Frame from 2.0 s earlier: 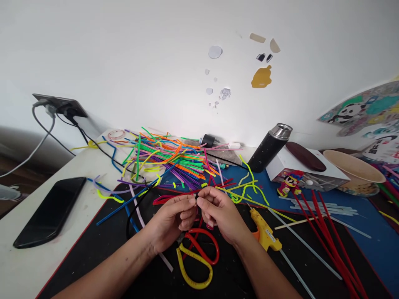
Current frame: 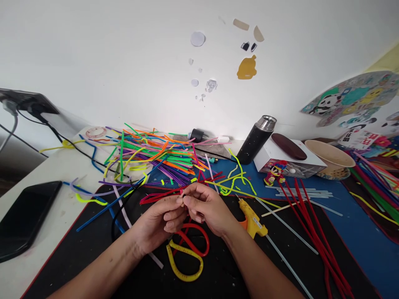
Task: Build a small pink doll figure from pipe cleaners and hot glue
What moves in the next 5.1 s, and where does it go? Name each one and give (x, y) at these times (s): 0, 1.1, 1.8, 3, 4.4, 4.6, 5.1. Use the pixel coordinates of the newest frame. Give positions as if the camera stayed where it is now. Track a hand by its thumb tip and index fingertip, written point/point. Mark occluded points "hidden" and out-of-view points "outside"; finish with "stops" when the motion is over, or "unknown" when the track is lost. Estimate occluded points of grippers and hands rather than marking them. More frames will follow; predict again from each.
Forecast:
right hand: (183, 198)/(183, 197) (184, 195)/(184, 196) (188, 189)/(189, 195) (185, 193)/(183, 193) stops

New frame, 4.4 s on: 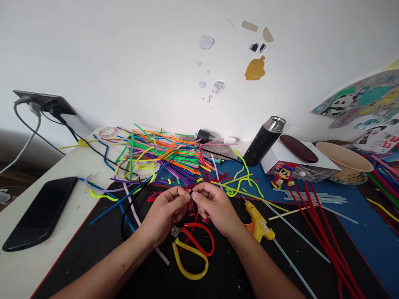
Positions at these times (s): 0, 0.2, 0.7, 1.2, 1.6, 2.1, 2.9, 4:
small black pipe cleaner piece: (190, 193) (189, 193) (189, 190) (188, 189) hidden hidden hidden (134, 157)
long black pipe cleaner: (220, 154) (220, 154) (220, 154) (220, 154) (220, 154) (219, 154) (228, 170) (220, 159)
left hand: (193, 194)/(186, 203) (191, 192)/(185, 201) (191, 191)/(184, 201) (188, 187)/(183, 199) (186, 183)/(180, 195) (185, 181)/(180, 195) (186, 186)/(182, 195) (135, 161)/(135, 167)
right hand: (190, 193)/(192, 196) (190, 192)/(191, 194) (189, 191)/(192, 194) (188, 190)/(191, 192) (206, 172)/(206, 177) (223, 157)/(221, 157) (224, 170)/(230, 181) (219, 157)/(220, 159)

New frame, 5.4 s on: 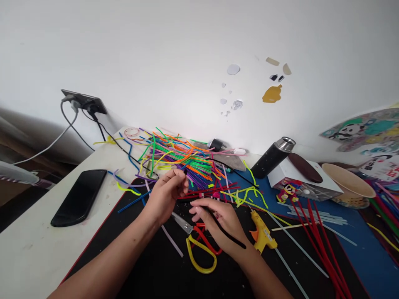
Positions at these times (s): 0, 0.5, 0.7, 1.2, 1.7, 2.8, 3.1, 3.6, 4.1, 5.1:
small black pipe cleaner piece: (185, 171) (200, 185) (200, 185) (201, 185) (205, 190) (201, 184) (196, 179) (201, 187) (193, 180) (205, 195)
long black pipe cleaner: (216, 222) (203, 212) (199, 217) (207, 220) (210, 222) (215, 221) (221, 223) (222, 195) (203, 216) (208, 233)
left hand: (187, 173)/(183, 179) (202, 186)/(195, 190) (203, 187)/(197, 191) (203, 187)/(198, 192) (207, 191)/(202, 196) (205, 187)/(198, 191) (199, 182)/(192, 186) (205, 190)/(199, 191) (196, 180)/(190, 185) (208, 196)/(203, 203)
right hand: (196, 207)/(189, 207) (204, 215)/(190, 210) (197, 221)/(186, 218) (198, 213)/(201, 213) (202, 207)/(206, 209) (204, 207)/(202, 213) (210, 202)/(206, 213) (229, 194)/(224, 196) (199, 231)/(193, 229) (207, 189)/(207, 196)

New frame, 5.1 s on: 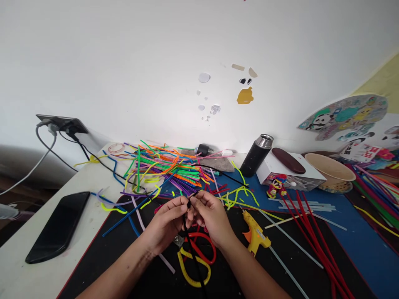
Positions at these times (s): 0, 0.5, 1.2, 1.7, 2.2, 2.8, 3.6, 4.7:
small black pipe cleaner piece: (188, 203) (186, 196) (193, 203) (194, 204) (195, 206) (194, 208) (195, 209) (193, 211)
long black pipe cleaner: (190, 244) (201, 223) (203, 250) (225, 256) (225, 254) (199, 231) (196, 224) (192, 224)
left hand: (189, 204)/(187, 212) (188, 197)/(184, 203) (193, 204)/(189, 209) (195, 204)/(189, 210) (197, 209)/(192, 213) (194, 209)/(191, 213) (191, 212)/(192, 214) (196, 212)/(193, 211)
right hand: (190, 197)/(193, 204) (198, 200)/(203, 211) (190, 208)/(194, 215) (192, 208)/(196, 217) (193, 213)/(198, 220) (193, 215)/(195, 221) (195, 214)/(202, 225) (194, 218)/(194, 226)

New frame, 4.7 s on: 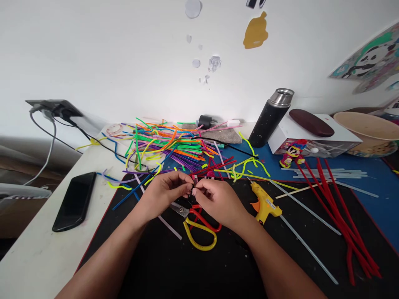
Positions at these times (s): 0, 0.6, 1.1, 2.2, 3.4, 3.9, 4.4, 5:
left hand: (195, 186)/(193, 185) (195, 184)/(191, 181) (195, 184)/(191, 181) (192, 182)/(192, 176) (195, 184)/(193, 178) stops
right hand: (195, 192)/(196, 200) (197, 187)/(195, 191) (200, 182)/(198, 187) (197, 186)/(196, 187) (195, 187)/(195, 192) (195, 187)/(194, 190) (197, 185)/(197, 186) (199, 188)/(199, 189)

